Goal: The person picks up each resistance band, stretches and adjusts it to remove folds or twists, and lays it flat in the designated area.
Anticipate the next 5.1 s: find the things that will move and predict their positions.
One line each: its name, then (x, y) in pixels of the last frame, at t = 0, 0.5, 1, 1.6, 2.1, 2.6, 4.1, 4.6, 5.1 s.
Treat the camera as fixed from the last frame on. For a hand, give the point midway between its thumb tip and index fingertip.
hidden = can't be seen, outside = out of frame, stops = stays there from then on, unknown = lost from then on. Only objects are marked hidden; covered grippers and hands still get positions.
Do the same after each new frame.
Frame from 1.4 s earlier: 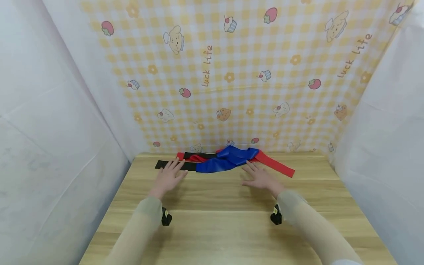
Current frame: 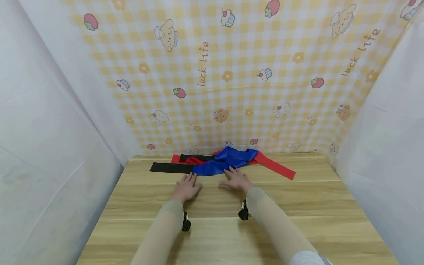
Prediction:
blue resistance band: (213, 168) (214, 168) (216, 159) (213, 186) (209, 201) (208, 198) (204, 198) (204, 193) (212, 205)
left hand: (196, 180) (196, 175) (198, 161) (186, 190) (178, 213) (178, 210) (167, 204) (161, 204) (172, 207)
right hand: (220, 177) (221, 172) (227, 162) (229, 189) (221, 213) (223, 196) (235, 182) (241, 185) (245, 198)

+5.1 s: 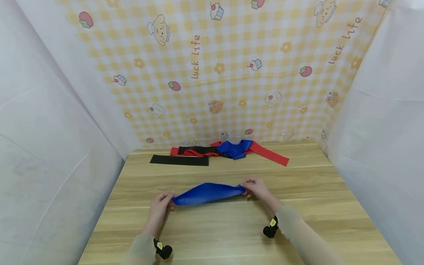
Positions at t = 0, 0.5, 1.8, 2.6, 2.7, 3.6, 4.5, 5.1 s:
blue resistance band: (209, 193) (209, 197) (209, 200) (202, 192) (202, 193) (202, 199) (200, 199) (195, 192)
left hand: (171, 196) (174, 198) (171, 198) (165, 182) (164, 182) (166, 195) (164, 192) (163, 170)
right hand: (240, 186) (240, 189) (240, 194) (233, 200) (232, 202) (232, 204) (231, 204) (222, 215)

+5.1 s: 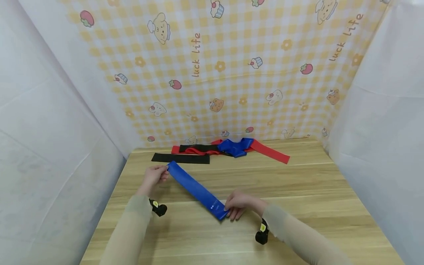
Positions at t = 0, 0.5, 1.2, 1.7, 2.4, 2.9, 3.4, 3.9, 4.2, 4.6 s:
blue resistance band: (196, 190) (192, 193) (186, 192) (183, 192) (184, 193) (185, 193) (185, 194) (186, 195) (186, 197) (187, 200)
left hand: (164, 168) (165, 162) (168, 159) (172, 157) (177, 157) (178, 158) (179, 160) (180, 161) (181, 164) (182, 167)
right hand: (223, 213) (212, 225) (195, 231) (187, 233) stops

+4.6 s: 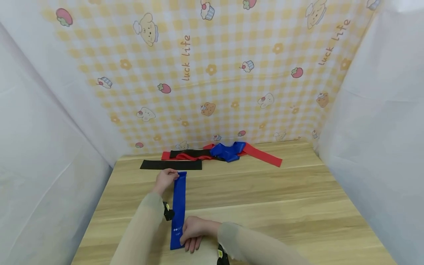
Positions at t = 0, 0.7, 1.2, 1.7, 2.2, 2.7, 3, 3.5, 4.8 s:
right hand: (180, 247) (182, 250) (182, 251) (183, 252) (183, 253) (184, 252) (183, 252) (184, 252) (196, 175)

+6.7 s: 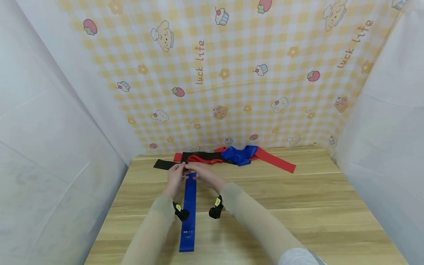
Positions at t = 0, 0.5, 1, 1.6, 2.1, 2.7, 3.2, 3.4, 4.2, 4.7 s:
black resistance band: (179, 165) (174, 162) (175, 157) (181, 155) (184, 157) (196, 178) (211, 195) (213, 200) (214, 208) (215, 208)
left hand: (183, 164) (169, 158) (165, 156) (164, 159) (164, 172) (168, 195) (175, 213) (175, 217) (176, 210) (177, 202)
right hand: (183, 166) (181, 167) (176, 158) (180, 153) (187, 151) (213, 163) (235, 179) (239, 186) (245, 199) (246, 208)

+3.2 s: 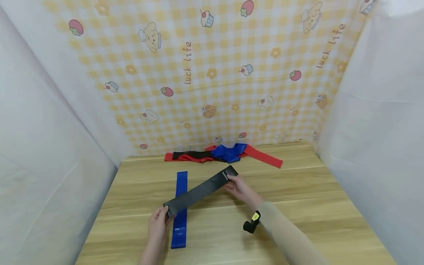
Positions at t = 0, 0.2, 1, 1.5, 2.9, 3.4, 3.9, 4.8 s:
black resistance band: (201, 191) (203, 197) (204, 204) (205, 204) (199, 207) (199, 208) (199, 206) (197, 204)
left hand: (165, 210) (166, 214) (167, 208) (168, 200) (169, 183) (174, 175) (179, 171) (186, 166)
right hand: (224, 176) (229, 182) (234, 195) (235, 203) (226, 227) (222, 235) (217, 238) (205, 244)

